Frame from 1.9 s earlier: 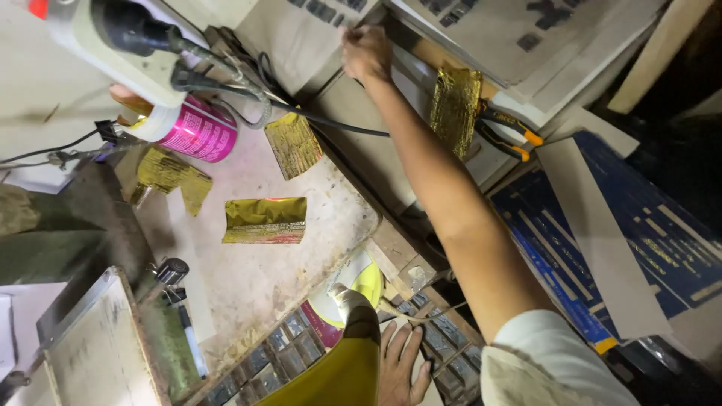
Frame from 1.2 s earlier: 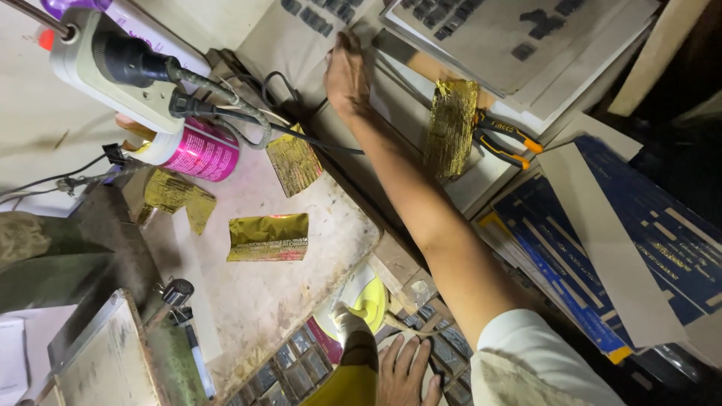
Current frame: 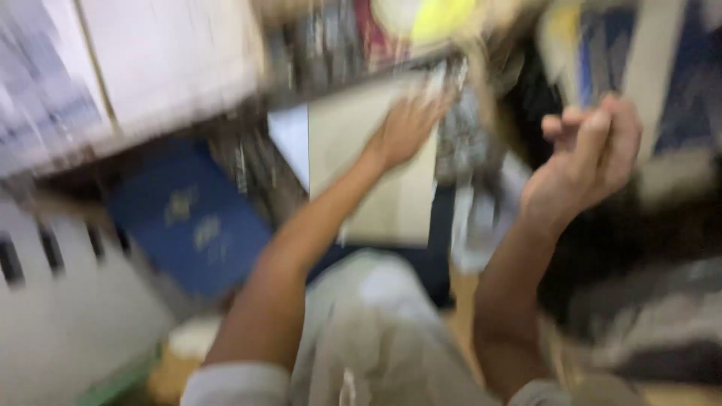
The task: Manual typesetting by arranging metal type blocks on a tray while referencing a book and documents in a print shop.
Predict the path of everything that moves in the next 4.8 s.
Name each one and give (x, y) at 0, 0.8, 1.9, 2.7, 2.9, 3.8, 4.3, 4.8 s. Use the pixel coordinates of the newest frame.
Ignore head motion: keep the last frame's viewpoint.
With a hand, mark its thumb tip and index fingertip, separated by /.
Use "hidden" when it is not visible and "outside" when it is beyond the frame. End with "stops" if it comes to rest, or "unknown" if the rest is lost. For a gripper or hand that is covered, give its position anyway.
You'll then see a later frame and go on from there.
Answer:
plain beige cardboard sheet: (372, 167) (372, 167) (372, 167) (372, 167) (372, 167) (389, 207) (409, 154) outside
left hand: (428, 121)/(454, 93) (323, 284)/(326, 278) outside (355, 242)/(356, 235) (331, 252)/(334, 246) (295, 261)/(299, 225) (238, 252)/(232, 227) (200, 258)/(202, 238)
right hand: (605, 114)/(608, 101) (389, 316)/(385, 293) (372, 258)/(363, 247) (420, 341)/(421, 303) (418, 305)/(416, 282) (453, 281)/(452, 246) (512, 249)/(521, 223) outside

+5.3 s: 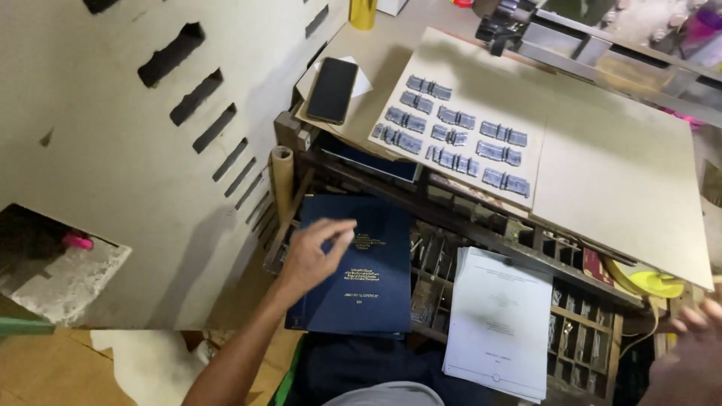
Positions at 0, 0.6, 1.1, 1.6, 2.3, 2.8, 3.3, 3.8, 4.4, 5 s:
left hand: (350, 239)/(356, 226) (365, 159)/(367, 129) (364, 153)/(372, 130) (380, 147)/(389, 117) (384, 144)/(389, 131) (382, 146)/(384, 136) (387, 155)/(395, 139) (392, 149)/(399, 144) (390, 155)/(390, 126) (388, 154)/(396, 139)
right hand: (691, 324)/(700, 297) (475, 218)/(478, 208) (447, 222)/(444, 213) (447, 189)/(449, 172) (409, 154)/(400, 119) (402, 153)/(399, 113) (399, 163)/(394, 108) (404, 166)/(399, 113) (398, 161)/(403, 138) (398, 162)/(406, 145)

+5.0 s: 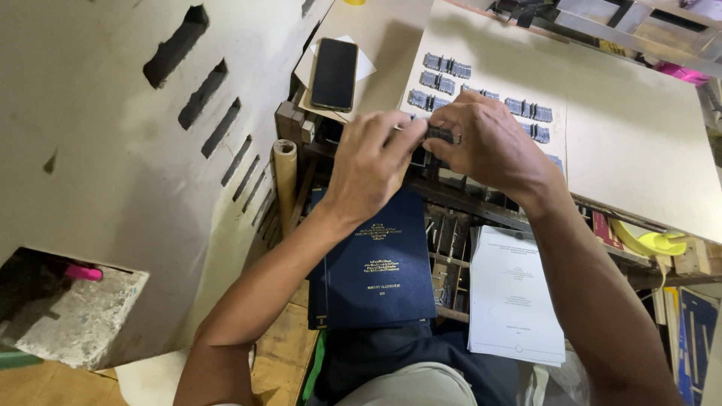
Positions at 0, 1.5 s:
left hand: (414, 140)/(426, 123) (428, 141)/(423, 151)

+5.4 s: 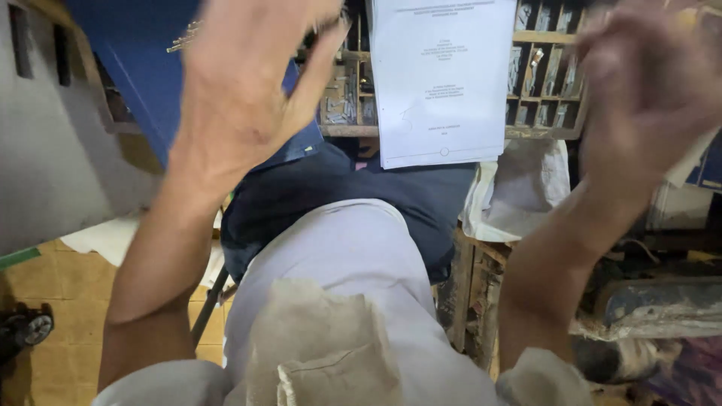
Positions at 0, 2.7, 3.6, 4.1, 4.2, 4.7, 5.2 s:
left hand: (322, 44)/(315, 35) outside outside outside outside outside outside
right hand: (586, 49)/(569, 53) (495, 122)/(497, 106) outside outside outside outside outside

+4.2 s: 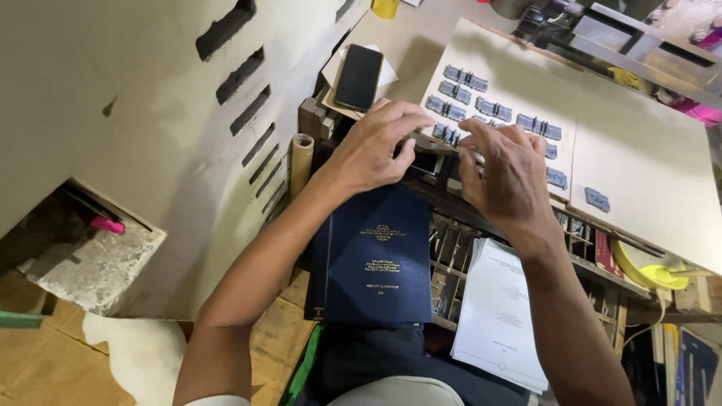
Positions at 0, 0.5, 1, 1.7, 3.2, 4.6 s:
left hand: (411, 144)/(433, 128) (430, 144)/(442, 115) (425, 132)/(437, 119) (431, 135)/(440, 121) (389, 258)/(392, 245) (393, 261)/(395, 248)
right hand: (467, 153)/(461, 129) (458, 153)/(448, 108) (452, 146)/(443, 106) (452, 144)/(442, 110) (503, 392)/outside (515, 395)/outside

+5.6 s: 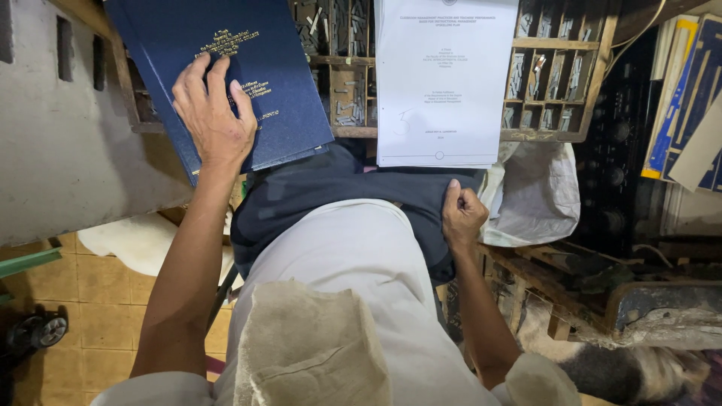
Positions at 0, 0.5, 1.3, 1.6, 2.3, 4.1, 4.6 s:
left hand: (232, 84)/(226, 60) (232, 84)/(227, 59) (232, 83)/(225, 60) (231, 83)/(226, 59) (231, 82)/(225, 58) outside outside

